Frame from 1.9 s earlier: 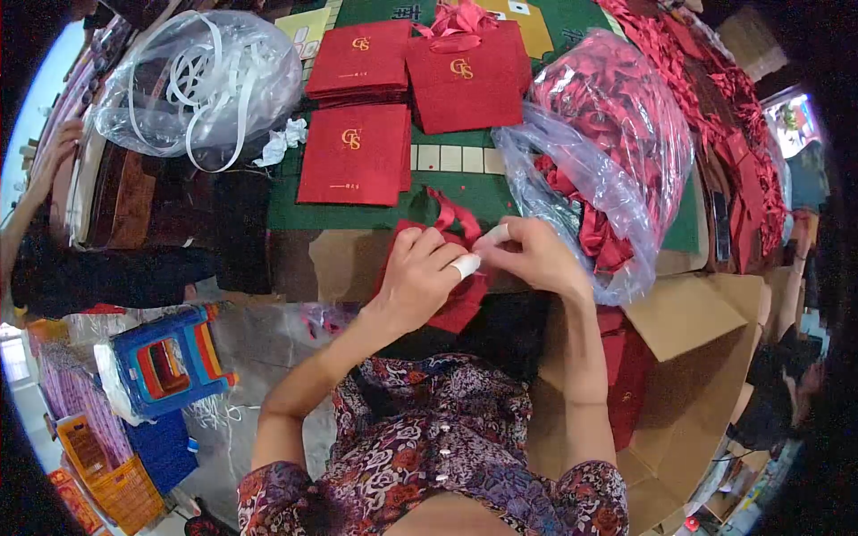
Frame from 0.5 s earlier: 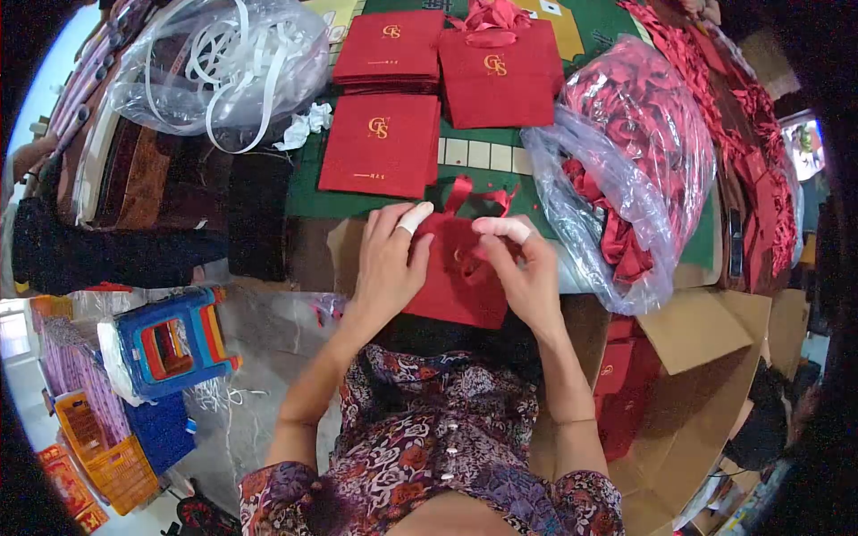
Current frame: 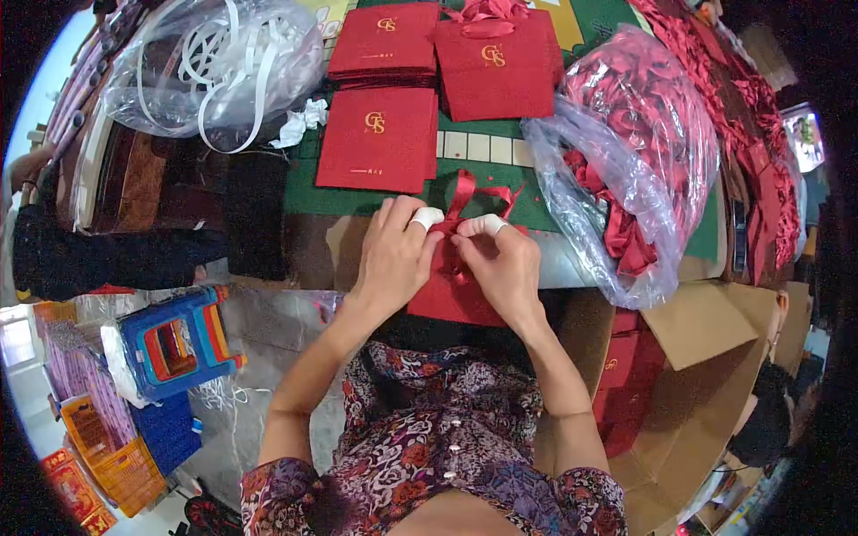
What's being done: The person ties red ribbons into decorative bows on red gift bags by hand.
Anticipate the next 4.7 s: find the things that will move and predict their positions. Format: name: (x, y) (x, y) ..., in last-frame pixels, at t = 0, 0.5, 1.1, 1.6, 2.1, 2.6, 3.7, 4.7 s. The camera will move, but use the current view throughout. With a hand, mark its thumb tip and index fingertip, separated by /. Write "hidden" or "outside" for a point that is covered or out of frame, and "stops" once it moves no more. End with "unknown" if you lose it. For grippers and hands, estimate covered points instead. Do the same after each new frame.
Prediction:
red paper gift bag with gold logo: (454, 272) (464, 273) (469, 272) (470, 278) (476, 283) (474, 283) (492, 261) (511, 68)
red satin ribbon: (459, 268) (456, 244) (463, 262) (478, 298) (488, 300) (490, 296) (522, 290) outside
left hand: (433, 235)/(432, 218) (442, 236)/(444, 226) (443, 246)/(438, 228) (454, 262)/(458, 253) (452, 236)/(447, 218) (464, 215)/(449, 200) (468, 258)/(455, 225) (481, 47)/(447, 9)
right hand: (460, 240)/(467, 232) (455, 241)/(463, 231) (468, 243)/(470, 228) (468, 245)/(473, 245) (529, 181)/(525, 179) (510, 205)/(520, 204) (532, 174)/(527, 173) (515, 247)/(512, 233)

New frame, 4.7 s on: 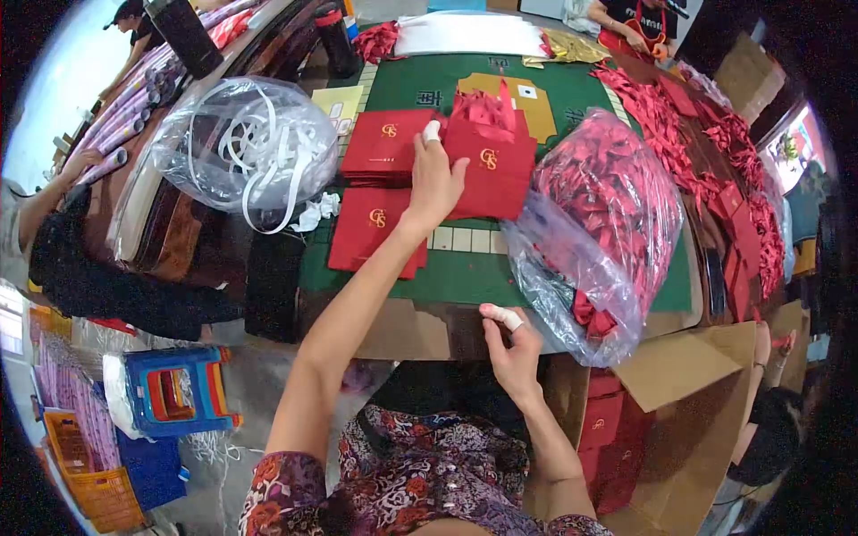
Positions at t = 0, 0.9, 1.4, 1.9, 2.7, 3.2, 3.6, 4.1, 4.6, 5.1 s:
red paper gift bag with gold logo: (374, 230) (407, 282) (468, 313) (468, 312) (470, 311) (470, 315) (470, 315) (464, 319) (459, 322) (455, 322)
red satin ribbon: hidden hidden hidden (523, 290) (520, 303) (468, 339) (464, 341) (460, 346) (454, 359) (449, 365)
left hand: (463, 153)/(436, 122) (393, 323)/(416, 300) (476, 365)/(483, 328) (461, 299)/(469, 291) (464, 284)/(461, 267) (477, 288)/(469, 270) (476, 287)/(469, 274) (471, 289)/(466, 280) (476, 305)/(474, 296) (471, 313)/(474, 304)
right hand: (488, 320)/(485, 308) (523, 280)/(524, 262) (549, 280)/(550, 262) (476, 339)/(469, 321) (549, 275)/(559, 275) (497, 288)/(503, 282) (498, 288)/(506, 287) (489, 299)/(492, 288) (507, 290)/(510, 282) (487, 294)/(487, 300)

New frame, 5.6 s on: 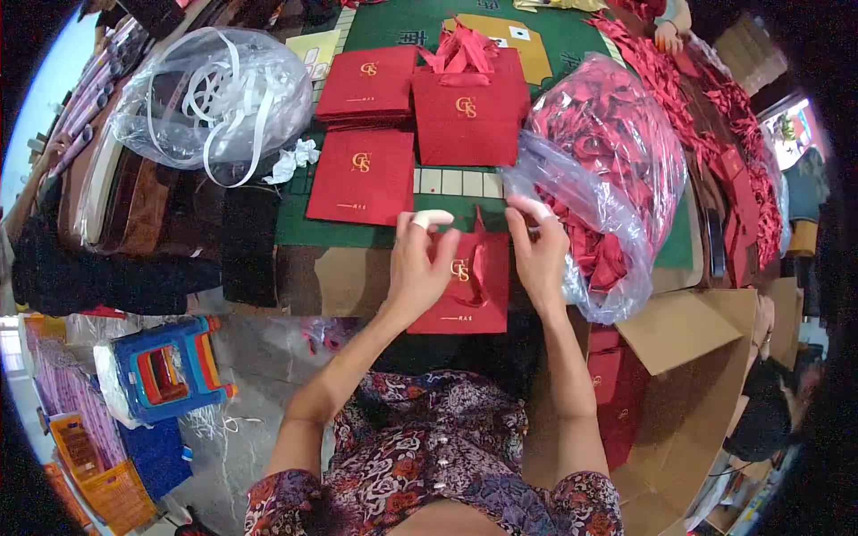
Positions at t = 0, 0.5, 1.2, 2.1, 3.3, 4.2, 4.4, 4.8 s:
red satin ribbon: (469, 300) (457, 274) (462, 276) (452, 253) (474, 307) (469, 302) stops
left hand: (448, 233)/(443, 221) (441, 243)/(442, 229) (428, 257)/(425, 234) (440, 252)/(435, 243) (447, 249)/(437, 242) (465, 231)/(456, 229) (466, 233)/(457, 229) (470, 234)/(464, 228)
right hand: (513, 210)/(515, 201) (452, 247)/(453, 237) (449, 256)/(458, 253) (453, 257)/(459, 243) (470, 202)/(471, 200) (480, 218)/(480, 220) stops

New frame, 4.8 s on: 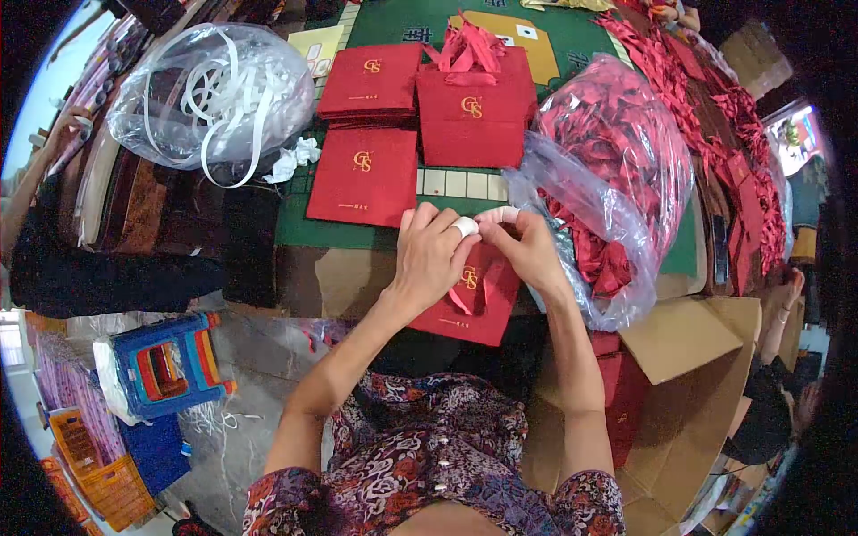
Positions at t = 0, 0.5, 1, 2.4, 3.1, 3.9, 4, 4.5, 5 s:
red paper gift bag with gold logo: (465, 288) (471, 267) (466, 304) (464, 279) (451, 284) (453, 286) (452, 289) (440, 286) (447, 283)
red satin ribbon: (466, 310) (470, 294) (522, 176) (439, 205) stops
red satin ribbon: hidden hidden hidden (572, 261) (553, 268) (544, 262) (552, 255) (505, 287) (509, 263)
left hand: (474, 239)/(467, 231) (438, 268)/(421, 226) (435, 323)/(425, 280) (469, 260)/(471, 221) (450, 262)/(452, 244) (458, 260)/(455, 243) (460, 260)/(457, 245) (471, 277)/(472, 264) (478, 268)/(471, 255)
right hand: (483, 223)/(478, 225) (511, 201)/(501, 207) (533, 160)/(520, 165) (511, 268)/(513, 257) (471, 259)/(478, 259) (476, 262)/(479, 254) (487, 254)/(490, 242) (483, 261)/(486, 257) (502, 214)/(500, 215)

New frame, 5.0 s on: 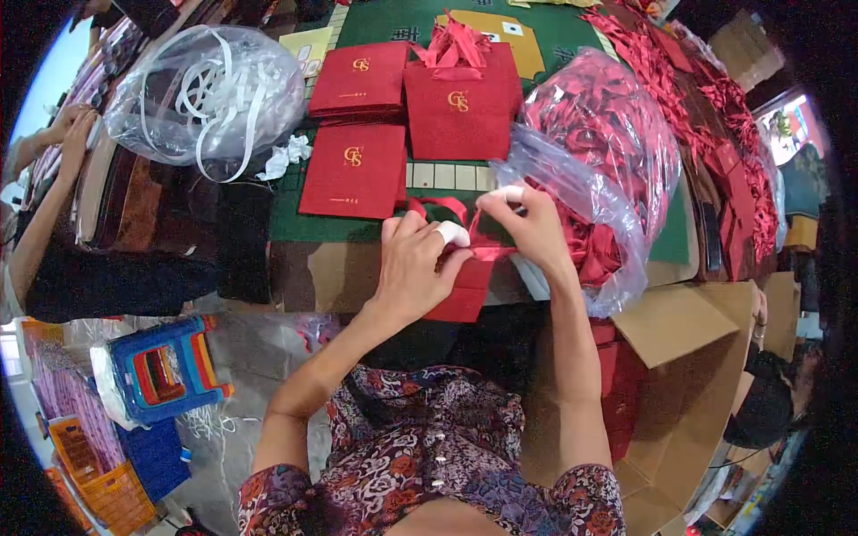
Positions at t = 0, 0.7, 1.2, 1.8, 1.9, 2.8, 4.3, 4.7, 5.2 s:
red paper gift bag with gold logo: (437, 271) (441, 267) (440, 267) (440, 267) (440, 267) (451, 272) (460, 276) (461, 285) (467, 288)
red satin ribbon: (499, 251) (475, 243) (488, 236) (479, 243) (478, 237) (500, 225) (476, 254) (478, 289) (488, 278)
left hand: (468, 255)/(460, 243) (454, 252)/(451, 225) (419, 282)/(428, 270) (428, 285)/(422, 273) (423, 281)/(417, 266) (416, 248)/(406, 222) (440, 255)/(429, 238) (442, 268)/(441, 257) (438, 252)/(431, 238)
right hand: (490, 203)/(489, 204) (463, 227)/(460, 225) (492, 212)/(490, 216) (516, 233)/(539, 215) (493, 257)/(518, 230) (448, 251)/(453, 244) (469, 238)/(468, 228) (455, 247)/(458, 250) (474, 194)/(471, 200)

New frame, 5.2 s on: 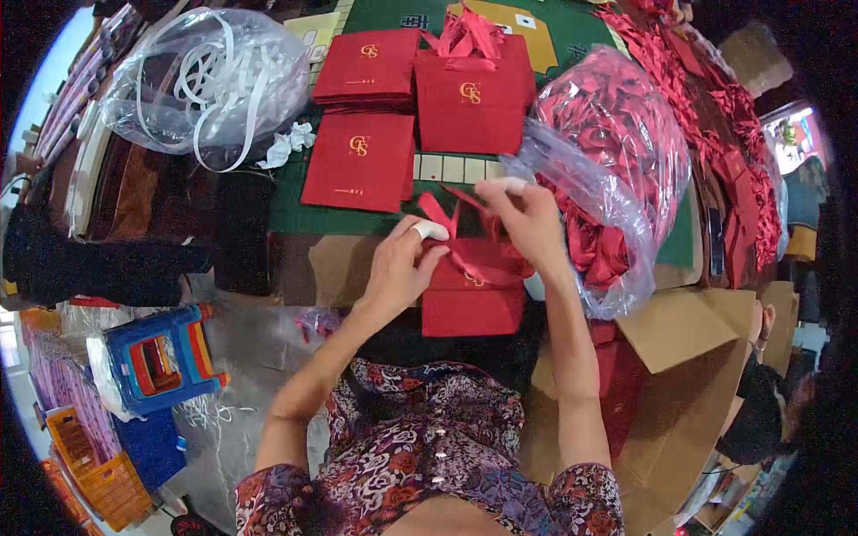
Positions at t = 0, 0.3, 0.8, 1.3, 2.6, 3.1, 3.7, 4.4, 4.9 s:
red paper gift bag with gold logo: (473, 285) (473, 289) (474, 286) (469, 278) (461, 142) (475, 112) stops
red paper gift bag with gold logo: (357, 161) (357, 161) (357, 161) (357, 161) (357, 161) (357, 161) (357, 162) (438, 252) (480, 269)
red satin ribbon: (440, 204) (440, 204) (440, 204) (440, 204) (459, 26) (470, 32) stops
red satin ribbon: (496, 277) (499, 281) (489, 275) (490, 275) (469, 77) (481, 69) stops
red satin ribbon: hidden hidden hidden hidden hidden hidden (556, 193) (548, 219) (544, 227)
left hand: (445, 248)/(439, 234) (458, 228)/(446, 218) (460, 223)/(449, 204) (473, 226)/(467, 217) (427, 154)/(402, 99) (448, 121)/(414, 75) (365, 216)/(366, 181) (443, 315)/(460, 298) (478, 258)/(479, 222)
right hand: (485, 190)/(481, 195) (515, 205)/(519, 205) (499, 214)/(502, 203) (489, 219)/(487, 210) (526, 194)/(528, 178) (533, 199)/(535, 191) (565, 209)/(565, 185) (521, 266)/(521, 251) (516, 256)/(520, 248)

